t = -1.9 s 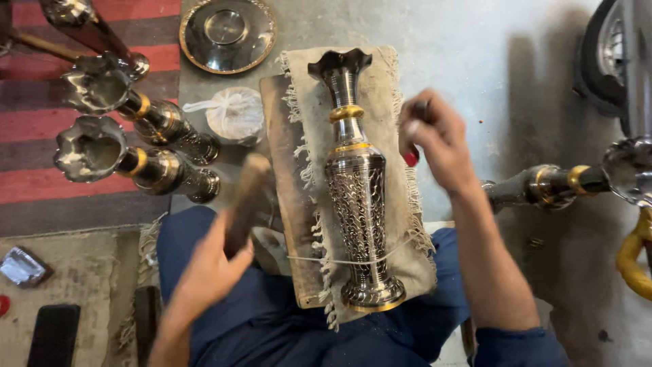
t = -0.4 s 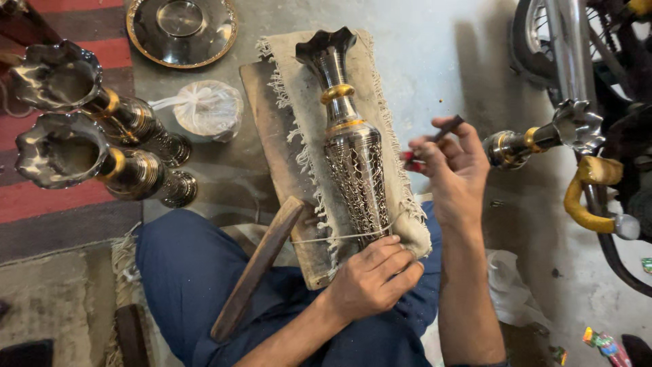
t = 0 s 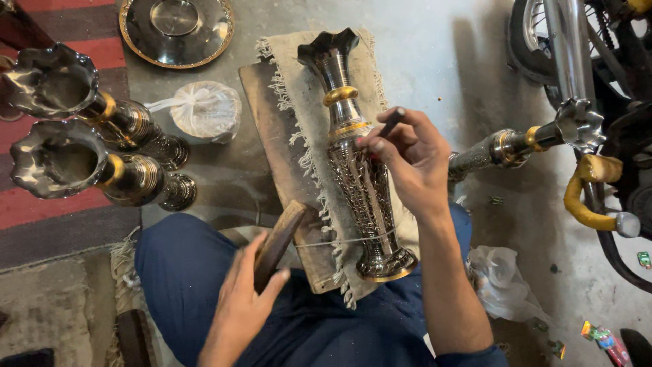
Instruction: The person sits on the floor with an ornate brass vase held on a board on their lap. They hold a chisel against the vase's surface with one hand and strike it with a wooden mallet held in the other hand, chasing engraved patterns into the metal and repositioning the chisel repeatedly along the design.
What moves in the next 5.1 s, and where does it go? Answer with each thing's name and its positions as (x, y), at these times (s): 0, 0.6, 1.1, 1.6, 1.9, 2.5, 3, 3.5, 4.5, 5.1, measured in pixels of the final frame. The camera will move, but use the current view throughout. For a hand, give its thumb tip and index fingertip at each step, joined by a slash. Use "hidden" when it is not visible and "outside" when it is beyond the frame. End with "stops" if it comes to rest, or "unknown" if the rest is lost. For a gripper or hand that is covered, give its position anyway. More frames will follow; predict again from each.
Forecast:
wooden stick mallet: (266, 260) (267, 158) (257, 93) (266, 93) (233, 98) (233, 91) (244, 80) (230, 95) (247, 175) (243, 130)
small metal chisel: (382, 133) (375, 127) (375, 119) (372, 119) (370, 121) (369, 124) (372, 119) (382, 116) (347, 123) (346, 120)
left hand: (282, 270)/(261, 234) (261, 202)/(255, 142) (253, 121)/(285, 44) (238, 111)/(289, 45) (240, 108)/(287, 50) (238, 103)/(283, 47) (232, 97)/(276, 33) (223, 108)/(265, 46) (256, 207)/(243, 168) (238, 163)/(238, 92)
right hand: (375, 140)/(382, 115) (367, 137)/(383, 108) (366, 129)/(385, 101) (363, 129)/(381, 102) (362, 129)/(378, 98) (362, 134)/(376, 99) (365, 131)/(378, 101) (378, 120)/(391, 94) (348, 138)/(344, 102) (346, 136)/(344, 98)

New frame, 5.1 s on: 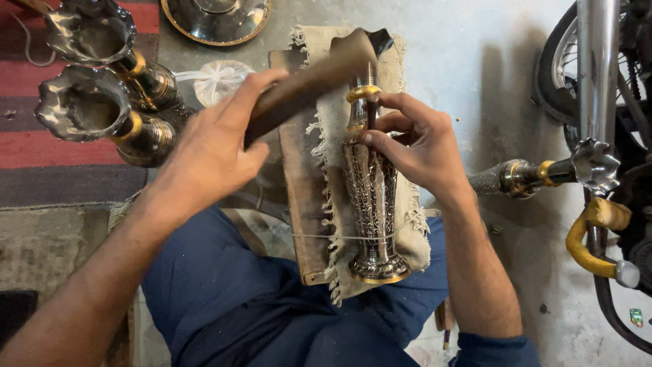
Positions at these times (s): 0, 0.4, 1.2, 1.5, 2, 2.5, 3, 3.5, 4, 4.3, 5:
wooden stick mallet: (273, 110) (274, 109) (272, 108) (269, 107) (268, 94) (247, 126) (257, 175) (255, 139) (257, 130) (258, 139) (258, 123)
small metal chisel: (371, 120) (371, 121) (369, 123) (370, 122) (377, 118) (399, 100) (365, 129) (361, 125) (359, 127) stops
left hand: (261, 143)/(276, 73) (266, 145)/(276, 66) (260, 143)/(276, 71) (259, 131)/(277, 65) (265, 128)/(267, 51) (239, 154)/(255, 94) (292, 206)/(273, 159) (257, 161)/(250, 105) (260, 160)/(255, 92) (253, 163)/(265, 102) (258, 150)/(251, 87)
right hand: (368, 137)/(373, 99) (371, 138)/(373, 100) (371, 140)/(369, 104) (372, 138)/(369, 102) (373, 130)/(377, 96) (391, 110)/(393, 83) (363, 146)/(358, 103) (363, 143)/(361, 104) (360, 145)/(358, 106) stops

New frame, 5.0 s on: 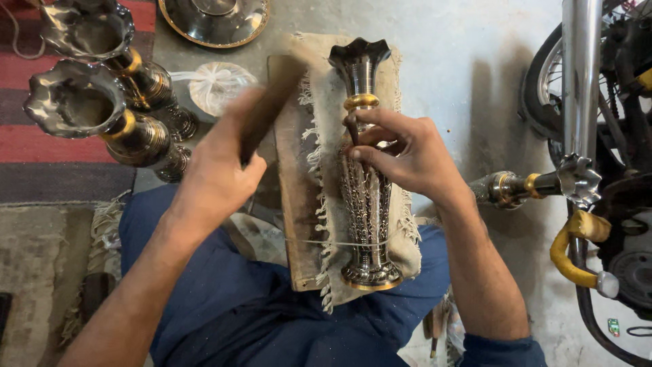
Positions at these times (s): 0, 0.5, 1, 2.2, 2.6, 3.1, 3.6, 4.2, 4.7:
wooden stick mallet: (257, 124) (255, 132) (259, 118) (251, 181) (241, 153) (253, 161) (245, 149) stops
small metal chisel: (354, 136) (353, 135) (363, 128) (344, 142) stops
left hand: (256, 152)/(252, 88) (251, 155)/(262, 93) (260, 149)/(261, 79) (257, 208)/(246, 163) (252, 182)/(232, 126) (253, 182)/(260, 125) (253, 172)/(239, 110) (250, 171)/(246, 112) (252, 169)/(248, 117)
right hand: (357, 152)/(354, 115) (356, 153)/(351, 115) (360, 143)/(361, 108) (347, 161)/(342, 123) (347, 161)/(343, 125) (349, 161)/(343, 124) stops

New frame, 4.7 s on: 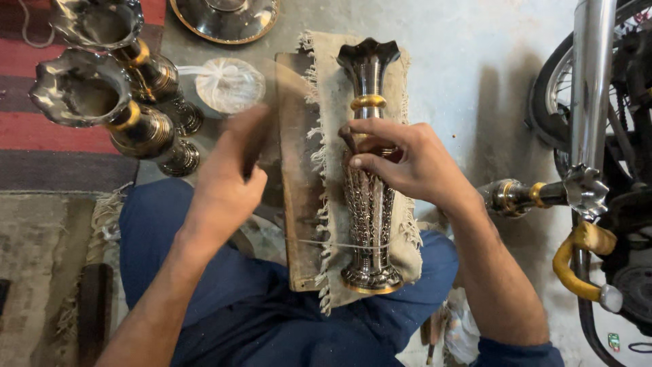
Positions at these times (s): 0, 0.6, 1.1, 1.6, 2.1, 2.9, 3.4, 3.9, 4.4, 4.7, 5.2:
wooden stick mallet: (255, 143) (254, 131) (251, 159) (236, 214) (252, 248) (243, 243) (246, 191) (274, 168) (281, 164) (269, 158) (269, 155)
small metal chisel: (351, 146) (357, 137) (337, 147) (443, 128) (440, 136) (361, 143) (358, 143) (358, 142) (361, 142) (356, 139) (361, 142)
left hand: (257, 164)/(256, 111) (261, 167)/(246, 100) (252, 178)/(254, 121) (242, 231)/(237, 188) (403, 303)/(420, 283) (266, 254)/(259, 216) (263, 220)/(241, 178) (279, 193)/(268, 129) (266, 194)/(278, 131) (273, 184)/(260, 121) (266, 186)/(271, 125)
right hand: (359, 163)/(350, 125) (355, 153)/(359, 118) (347, 163)/(335, 130) (436, 133)/(444, 108) (433, 143)/(438, 119) (370, 158)/(350, 130) stops

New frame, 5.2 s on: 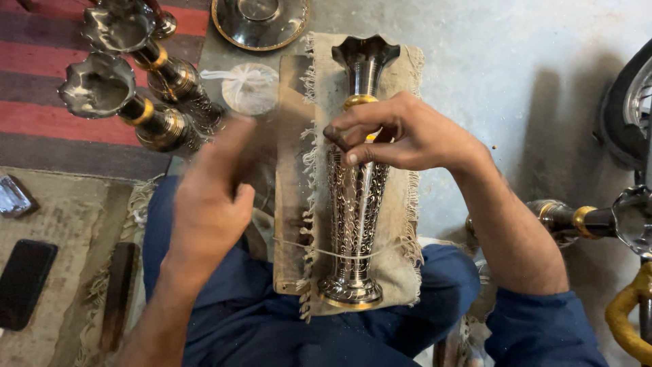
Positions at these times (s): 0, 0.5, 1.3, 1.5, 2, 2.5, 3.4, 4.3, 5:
wooden stick mallet: (244, 153) (231, 155) (231, 165) (245, 144) (235, 135) (264, 152) (261, 138) (226, 132) (250, 127)
small metal chisel: (341, 144) (345, 145) (365, 145) (358, 147) (356, 149) (355, 150) (353, 149) (357, 149) (373, 147)
left hand: (245, 183)/(242, 122) (249, 186)/(223, 127) (275, 197)/(254, 143) (264, 190)/(249, 147) (248, 177)/(230, 117) (244, 182)/(261, 119) (248, 164)/(251, 98) (244, 161)/(224, 93) (254, 168)/(249, 108)
right hand: (350, 162)/(330, 129) (356, 161)/(339, 129) (367, 164)/(359, 119) (360, 166)/(353, 125) (361, 165)/(351, 125) (359, 166)/(347, 125) (359, 164)/(348, 129) (361, 165)/(349, 130) (374, 167)/(372, 128)

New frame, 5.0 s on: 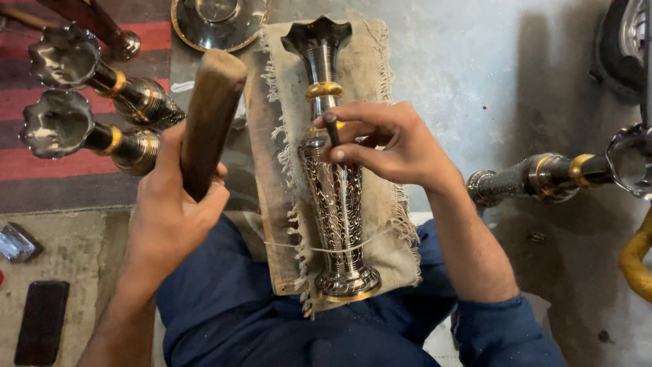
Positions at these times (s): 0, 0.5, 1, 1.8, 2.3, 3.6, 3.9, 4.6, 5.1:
wooden stick mallet: (206, 138) (189, 116) (175, 152) (223, 142) (234, 119) (231, 113) (219, 120) (231, 105) (249, 78)
small metal chisel: (334, 136) (334, 137) (363, 133) (340, 138) (337, 138) (337, 137) (336, 137) (357, 136) (351, 140)
left hand: (219, 179)/(198, 120) (221, 157)/(206, 81) (234, 198)/(202, 138) (218, 185)/(209, 131) (230, 162)/(229, 79) (224, 154)/(236, 80) (205, 143)/(236, 76) (218, 152)/(221, 80) (236, 131)/(254, 29)
right hand: (340, 156)/(329, 116) (338, 156)/(329, 119) (359, 150)/(360, 111) (338, 158)/(335, 117) (335, 160)/(332, 119) (339, 158)/(334, 119) (337, 159)/(337, 117) (351, 153)/(357, 118) (347, 157)/(353, 121)

